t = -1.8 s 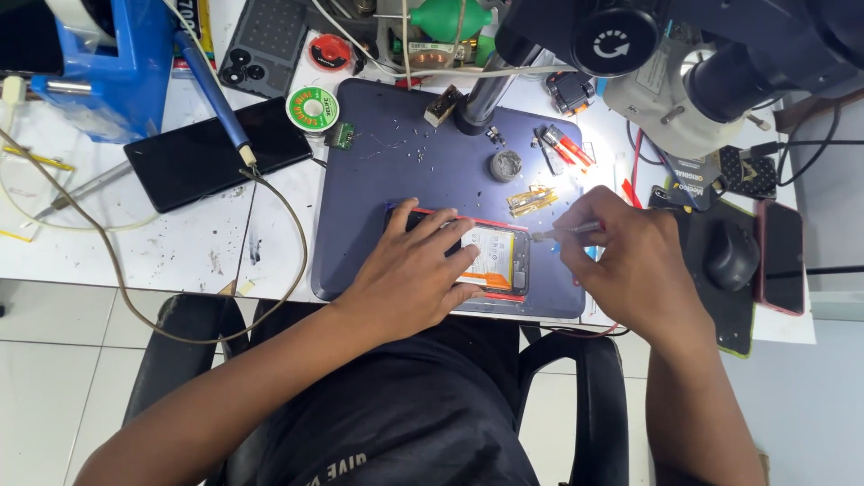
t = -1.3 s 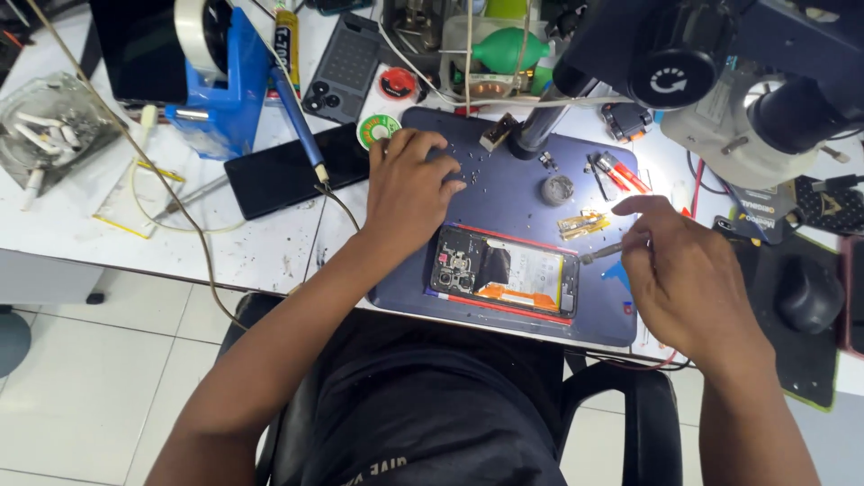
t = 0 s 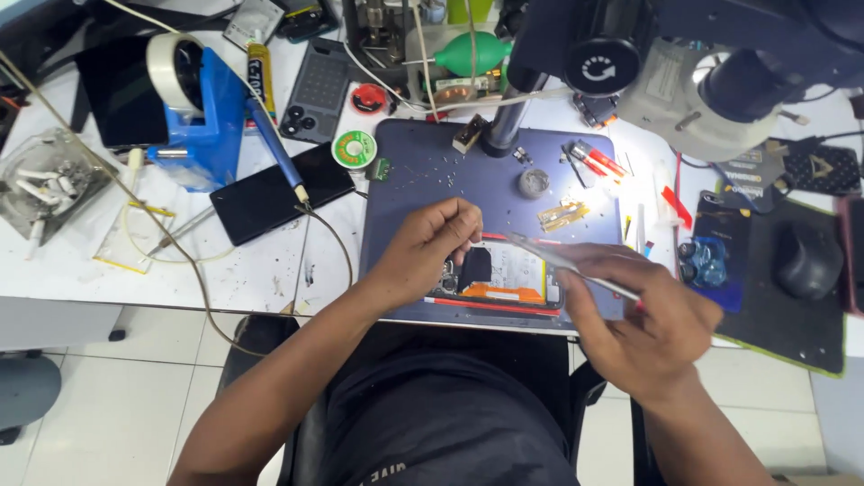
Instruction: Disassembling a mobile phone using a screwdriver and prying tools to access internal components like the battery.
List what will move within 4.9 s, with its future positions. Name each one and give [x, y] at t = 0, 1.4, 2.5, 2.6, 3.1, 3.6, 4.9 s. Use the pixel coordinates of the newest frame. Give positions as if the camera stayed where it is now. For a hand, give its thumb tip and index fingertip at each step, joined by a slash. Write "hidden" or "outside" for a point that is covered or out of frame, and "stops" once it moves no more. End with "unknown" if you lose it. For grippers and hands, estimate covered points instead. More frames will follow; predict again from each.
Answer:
opened phone with exposed battery: [493, 273] [487, 275] [482, 267] [481, 265] [465, 268] [465, 268] [489, 271]
silver screwdriver with red cap: [578, 269] [612, 279] [643, 280] [650, 281] [660, 283] [699, 264] [589, 290]
left hand: [473, 216]/[476, 240] [458, 309]/[449, 242] [555, 288]/[550, 290] [566, 274]/[561, 277] [555, 233]/[562, 247] [556, 242]/[568, 251] [447, 307]/[446, 219]
right hand: [563, 269]/[586, 269] [599, 295]/[595, 287] [634, 284]/[650, 279] [640, 282]/[663, 285] [685, 322]/[659, 293] [715, 273]/[682, 254] [596, 293]/[581, 265]

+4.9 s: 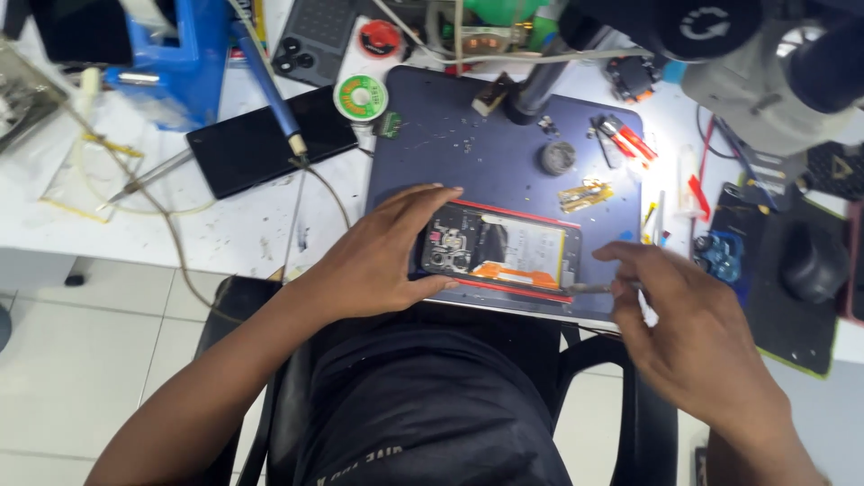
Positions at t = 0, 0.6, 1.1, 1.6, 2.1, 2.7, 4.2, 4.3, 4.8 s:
opened phone with exposed battery: [499, 251] [512, 252] [512, 251] [498, 258] [488, 254] [524, 247] [517, 246] [520, 256] [519, 244]
silver screwdriver with red cap: [616, 286] [613, 295] [611, 289] [713, 315] [787, 262] hidden [786, 267] stops
blue corded pen-shaped tool: [267, 84] [267, 84] [267, 84] [267, 84] [267, 84] [267, 84] [543, 235] [550, 245] [544, 252]
left hand: [456, 288]/[467, 191] [455, 289]/[463, 191] [456, 289]/[462, 188] [457, 287]/[462, 194] [462, 288]/[464, 195] [269, 89]/[247, 96] [461, 290]/[457, 197] [463, 292]/[459, 198] [464, 283]/[474, 178]
right hand: [624, 290]/[611, 258] [623, 285]/[611, 253] [622, 281]/[606, 247] [704, 283]/[706, 281] [770, 244]/[764, 245] [662, 257]/[666, 254] [538, 297]/[528, 262] [539, 299]/[532, 257] [536, 317]/[532, 282]

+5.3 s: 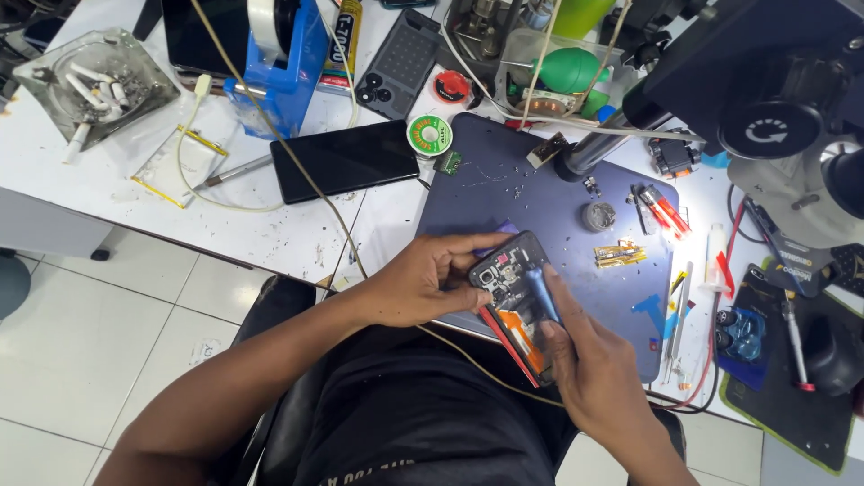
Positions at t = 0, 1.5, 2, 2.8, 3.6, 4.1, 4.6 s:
opened phone with exposed battery: [522, 305] [518, 306] [517, 307] [516, 307] [514, 306] [518, 234] [564, 306]
left hand: [488, 299]/[510, 233] [485, 301]/[511, 233] [486, 300]/[511, 234] [486, 299]/[512, 233] [488, 299]/[514, 232] [507, 266]/[516, 234] [556, 287]/[565, 283]
right hand: [549, 331]/[552, 274] [543, 331]/[544, 274] [542, 332]/[542, 274] [539, 335]/[534, 277] [540, 334]/[535, 275] unknown

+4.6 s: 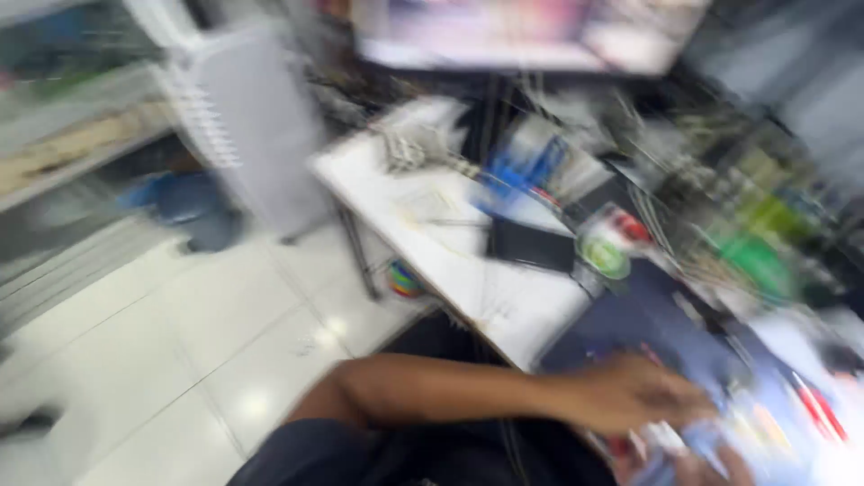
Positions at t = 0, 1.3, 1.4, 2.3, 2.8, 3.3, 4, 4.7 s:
opened phone with exposed battery: [657, 435] hidden hidden [663, 404] [641, 386] [606, 380] stops
blue corded pen-shaped tool: hidden hidden hidden [752, 447] [713, 431] [708, 412] [672, 400] [668, 395]

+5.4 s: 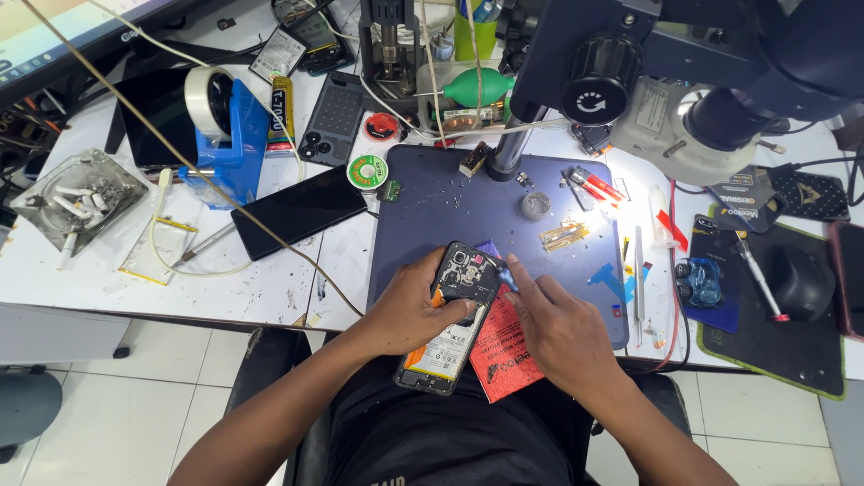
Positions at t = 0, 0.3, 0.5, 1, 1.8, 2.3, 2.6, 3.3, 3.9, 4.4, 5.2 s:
opened phone with exposed battery: [448, 320] [448, 322] [448, 321] [447, 322] [449, 321] [448, 324] [452, 322] [453, 337] [463, 292] [451, 289] [444, 283]
blue corded pen-shaped tool: [509, 282] [502, 283] [504, 282] [502, 281] [502, 281] [499, 280] [530, 278] [545, 274] [568, 309] [562, 286] [536, 305]
left hand: [470, 303]/[471, 268] [471, 302]/[473, 268] [468, 302]/[473, 270] [469, 302]/[472, 271] [474, 306]/[476, 268] [473, 309]/[477, 269] [475, 312]/[479, 258] [479, 335]/[492, 279] [477, 297]/[493, 263] [463, 294]/[489, 274] [425, 323]/[431, 233]
right hand: [513, 299]/[511, 259] [507, 299]/[502, 259] [507, 297]/[503, 258] [506, 297]/[502, 257] [503, 294]/[499, 256] [499, 294]/[495, 255] [527, 286]/[519, 266] [532, 262]/[535, 271] [521, 332]/[546, 311] [523, 312]/[554, 291] [534, 311]/[524, 278]

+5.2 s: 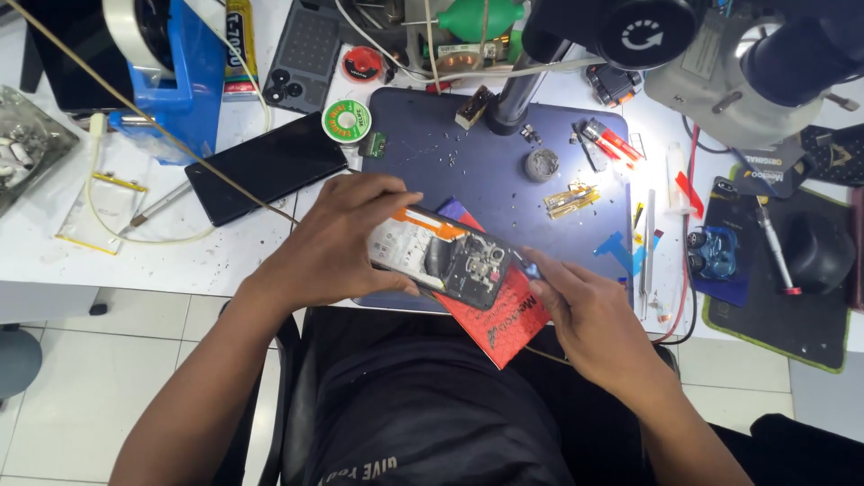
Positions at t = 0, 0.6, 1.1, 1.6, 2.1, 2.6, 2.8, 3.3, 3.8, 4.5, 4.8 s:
opened phone with exposed battery: [435, 252] [413, 235] [301, 114] [253, 114] [281, 106] [296, 116] [301, 118] [298, 116] [308, 123] [336, 146] [332, 146]
blue corded pen-shaped tool: [537, 277] [548, 270] [486, 252] [448, 243] [454, 234] [454, 233] [453, 234] [455, 234] stops
left hand: [413, 296]/[420, 195] [389, 269]/[400, 186] [75, 223]/[299, 21] [72, 113]/[350, 36] [145, 118]/[378, 59] [168, 118]/[401, 72] [171, 123]/[400, 74] [165, 126]/[395, 69] [185, 132]/[401, 78] [210, 142]/[415, 93] [215, 146]/[421, 98]
right hand: [535, 284]/[525, 246] [510, 256]/[515, 238] [440, 209]/[458, 207] [441, 253]/[441, 186] [453, 245]/[450, 191] [454, 242]/[451, 185] [449, 245]/[449, 186] [452, 243]/[449, 188] [455, 242]/[452, 183] stops

